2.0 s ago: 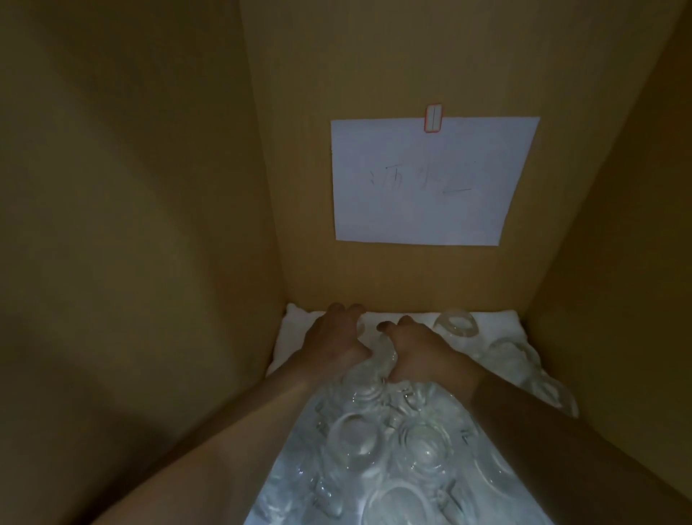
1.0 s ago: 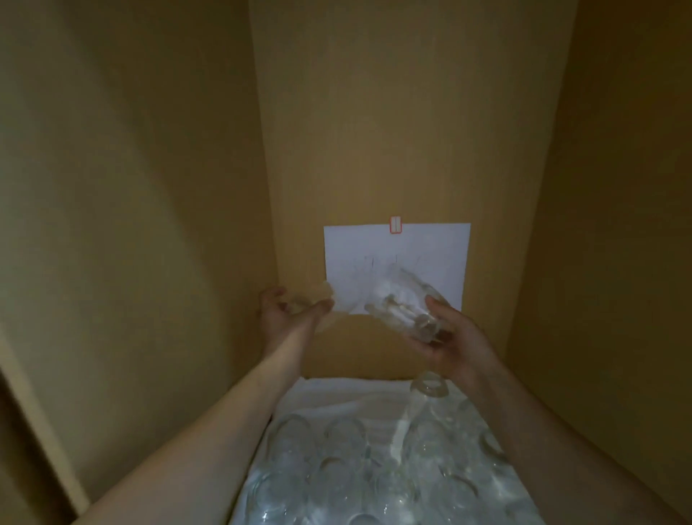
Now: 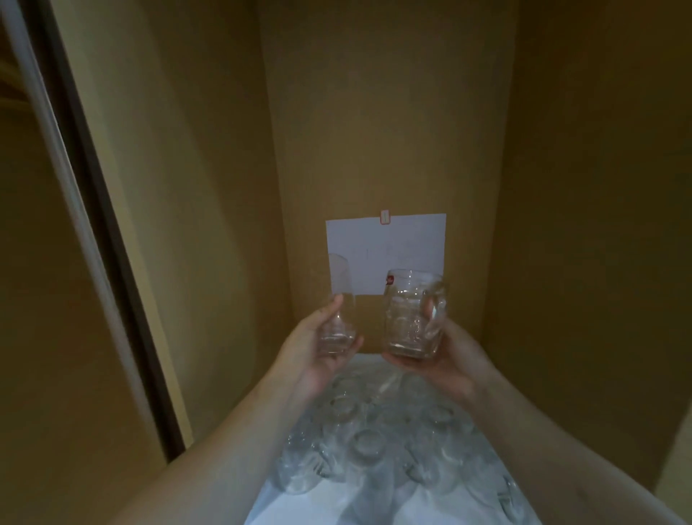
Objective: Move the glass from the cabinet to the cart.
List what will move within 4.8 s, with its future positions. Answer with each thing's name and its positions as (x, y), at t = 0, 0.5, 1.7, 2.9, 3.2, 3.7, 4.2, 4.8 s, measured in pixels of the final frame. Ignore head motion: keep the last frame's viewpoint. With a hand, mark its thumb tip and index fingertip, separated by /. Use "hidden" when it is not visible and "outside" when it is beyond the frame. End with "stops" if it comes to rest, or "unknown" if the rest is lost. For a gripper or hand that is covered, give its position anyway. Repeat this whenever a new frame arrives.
tall clear glass tumbler: (333, 305) (310, 332) hidden hidden hidden hidden hidden hidden
glass mug with red sticker: (414, 314) (402, 366) hidden hidden hidden hidden hidden hidden
left hand: (348, 301)/(344, 310) (321, 329)/(333, 334) unknown
right hand: (416, 306)/(396, 306) (408, 350)/(391, 339) unknown

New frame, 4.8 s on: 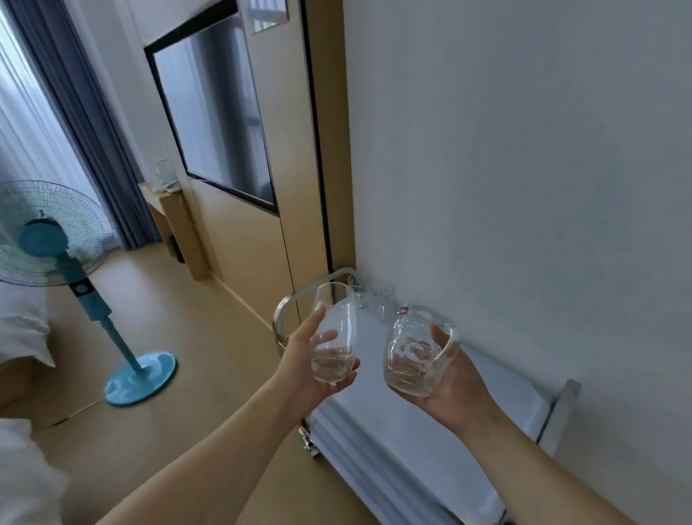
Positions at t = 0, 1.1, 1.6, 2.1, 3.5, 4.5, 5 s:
tall clear glass tumbler: (334, 332) (338, 286) (360, 302) (362, 301) (351, 294) (317, 349) (296, 411)
glass mug with red sticker: (416, 352) (395, 314) (404, 323) (407, 322) (408, 314) stops
left hand: (333, 310)/(343, 337) (344, 274)/(343, 295) (370, 295)/(357, 311) (374, 311)/(359, 305) (355, 309)/(349, 295) (315, 363)/(319, 344) (294, 431)/(301, 402)
right hand: (420, 324)/(400, 337) (387, 292)/(385, 302) (387, 319)/(409, 309) (394, 329)/(410, 306) (389, 344)/(411, 334) (331, 407)/(358, 394) (317, 469)/(350, 453)

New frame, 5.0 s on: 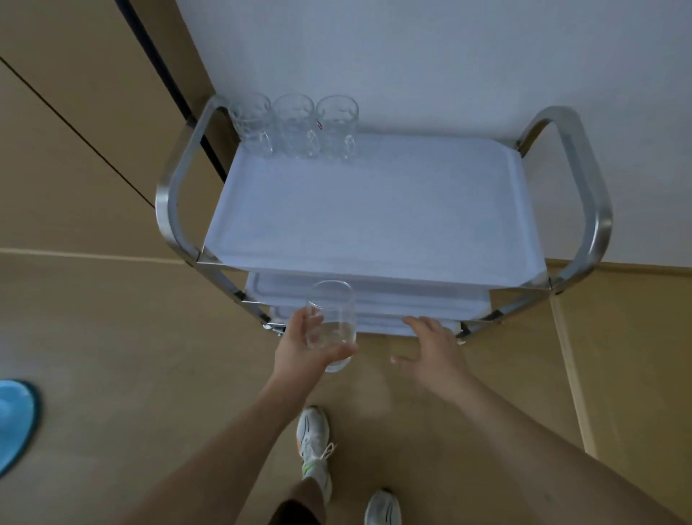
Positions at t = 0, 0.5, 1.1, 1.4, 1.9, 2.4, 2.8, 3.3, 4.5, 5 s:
tall clear glass tumbler: (332, 323) (347, 330) (345, 325) (349, 312) (387, 302) (387, 277) (380, 255) (376, 231) (372, 241) (372, 241)
left hand: (356, 345)/(323, 308) (364, 346)/(342, 319) (364, 302)/(341, 276) (365, 292)/(343, 268) (406, 290)/(388, 258) (368, 276)/(359, 257) (366, 275)/(359, 261) (367, 275)/(359, 264) (367, 274)/(359, 263) (366, 274)/(359, 258)
right hand: (390, 354)/(404, 313) (382, 343)/(393, 313) (369, 301)/(382, 273) (361, 300)/(378, 270) (384, 292)/(405, 270) (381, 267)/(404, 249) (375, 243)/(398, 228) (372, 219)/(394, 209) (375, 236)/(396, 221) (374, 277)/(390, 257)

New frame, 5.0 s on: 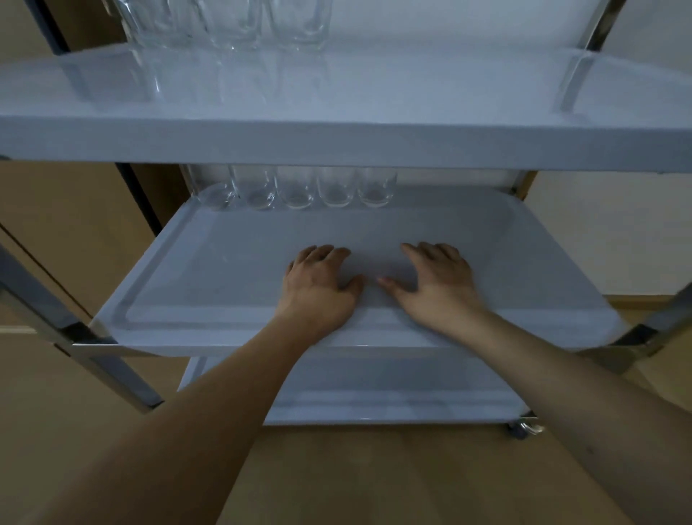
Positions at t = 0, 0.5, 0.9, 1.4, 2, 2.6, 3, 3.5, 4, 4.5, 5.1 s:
left hand: (361, 275)/(345, 250) (359, 304)/(338, 278) (430, 198)/(368, 152) unknown
right hand: (380, 275)/(404, 245) (405, 327)/(433, 288) (535, 260)/(541, 198) unknown

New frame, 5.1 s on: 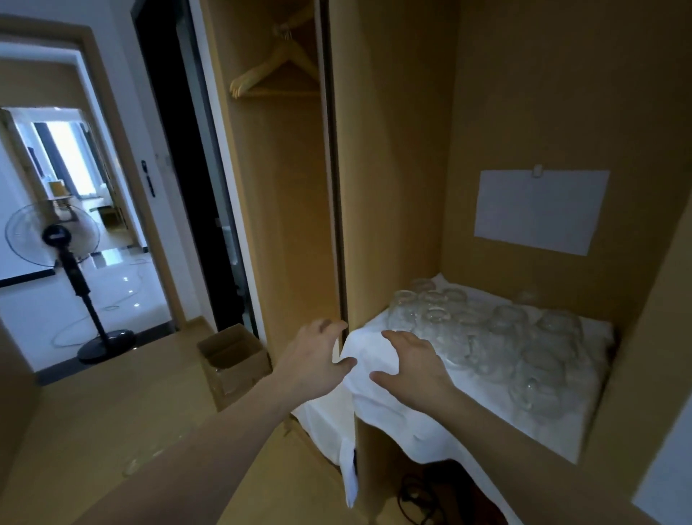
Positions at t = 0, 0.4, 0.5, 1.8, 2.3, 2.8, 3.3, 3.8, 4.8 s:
tall clear glass tumbler: (526, 303) (526, 303) (526, 303) (526, 303) (530, 300) (536, 309) (515, 246) (486, 205) (457, 241)
dimpled glass mug: (559, 328) (559, 328) (559, 328) (559, 328) (560, 318) (562, 329) (564, 266) (548, 217) (519, 263)
left hand: (356, 357)/(345, 325) (394, 325)/(389, 300) (403, 321)/(399, 296) (488, 281)/(493, 263) (528, 295)/(534, 278) (533, 311)/(546, 291) (519, 252)/(510, 230) (481, 201)/(468, 207) (453, 228)/(463, 245)
right hand: (369, 370)/(382, 329) (404, 335)/(417, 305) (412, 331)/(426, 303) (509, 294)/(538, 281) (533, 310)/(556, 304) (534, 324)/(558, 316) (545, 255)/(585, 252) (550, 207)/(547, 207) (501, 246)/(492, 251)

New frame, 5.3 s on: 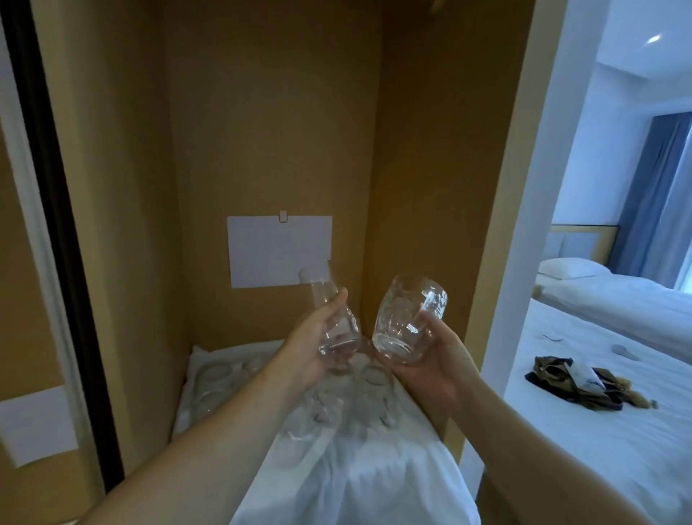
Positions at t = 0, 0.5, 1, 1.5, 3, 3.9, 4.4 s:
tall clear glass tumbler: (330, 310) (519, 369) outside outside outside outside outside
dimpled glass mug: (409, 318) (641, 402) outside outside outside outside hidden
left hand: (352, 294)/(347, 308) (569, 360)/(515, 357) outside outside outside outside unknown
right hand: (408, 312)/(393, 310) (673, 387)/(593, 372) outside outside outside outside unknown

